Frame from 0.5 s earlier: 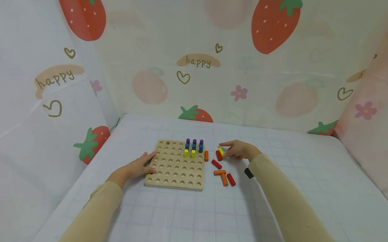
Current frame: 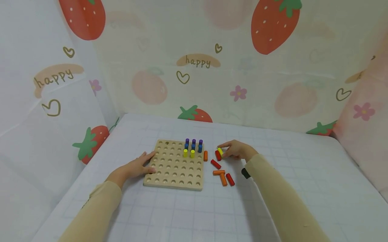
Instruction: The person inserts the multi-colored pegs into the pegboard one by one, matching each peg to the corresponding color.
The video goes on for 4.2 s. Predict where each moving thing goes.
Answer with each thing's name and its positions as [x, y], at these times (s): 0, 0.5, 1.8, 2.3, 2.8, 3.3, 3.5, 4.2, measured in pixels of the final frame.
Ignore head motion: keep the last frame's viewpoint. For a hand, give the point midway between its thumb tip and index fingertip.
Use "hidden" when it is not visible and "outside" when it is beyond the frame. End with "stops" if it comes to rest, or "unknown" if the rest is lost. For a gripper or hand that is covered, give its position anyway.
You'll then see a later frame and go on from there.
yellow peg: [221, 152] [225, 153] [218, 150] [210, 151] [204, 153] [201, 154] stops
right hand: [216, 150] [219, 151] [215, 144] [209, 146] [202, 148] [198, 149] [198, 148] [213, 149]

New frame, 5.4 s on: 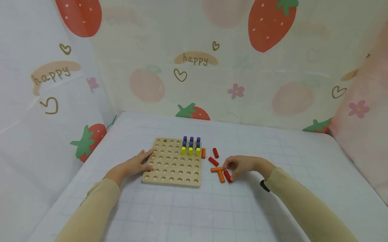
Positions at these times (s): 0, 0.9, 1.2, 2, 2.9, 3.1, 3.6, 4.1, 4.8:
red peg: [228, 176] [227, 172] [226, 169] [212, 158] [199, 153] [195, 153] [187, 155] [183, 156] [183, 156]
right hand: [223, 171] [221, 168] [220, 163] [208, 153] [197, 149] [193, 150] [185, 152] [181, 151] [197, 145]

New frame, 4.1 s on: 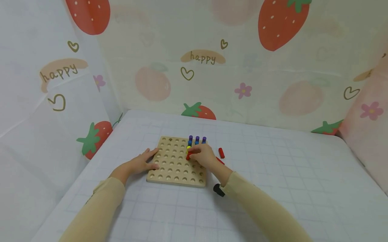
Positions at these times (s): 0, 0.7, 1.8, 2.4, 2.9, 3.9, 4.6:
red peg: [221, 153] [221, 153] [221, 153] [221, 152] [224, 151] [219, 152] [207, 153]
right hand: [187, 150] [202, 145] [218, 147] [216, 150] [218, 151] [214, 147] [204, 149]

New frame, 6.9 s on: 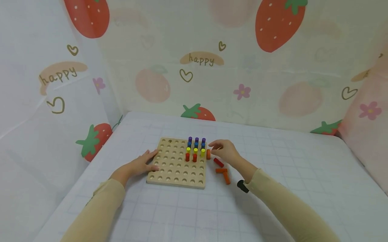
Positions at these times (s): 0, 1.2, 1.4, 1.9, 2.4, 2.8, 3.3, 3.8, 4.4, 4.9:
red peg: [218, 163] [218, 161] [218, 160] [216, 156] [209, 155] [206, 156] [203, 158] stops
right hand: [206, 148] [213, 160] [213, 159] [210, 151] [205, 151] [201, 152] [200, 153] [211, 155] [222, 170] [220, 173]

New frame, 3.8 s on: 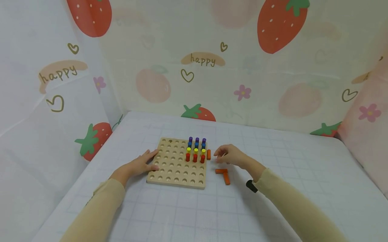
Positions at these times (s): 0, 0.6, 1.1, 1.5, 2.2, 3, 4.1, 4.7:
orange peg: [227, 179] [227, 179] [225, 179] [223, 177] [223, 170] [214, 158] [196, 159] [189, 162]
right hand: [211, 156] [222, 171] [221, 173] [221, 172] [221, 166] [212, 153] [194, 155] [187, 157]

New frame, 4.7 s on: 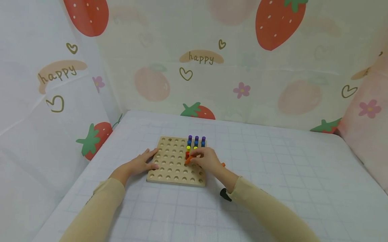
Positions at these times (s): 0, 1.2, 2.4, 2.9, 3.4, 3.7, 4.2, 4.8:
orange peg: [223, 165] [223, 165] [223, 165] [222, 167] [220, 166] [222, 163] [215, 153] [205, 156]
right hand: [187, 155] [199, 151] [220, 161] [219, 163] [219, 162] [218, 157] [212, 146] [202, 151]

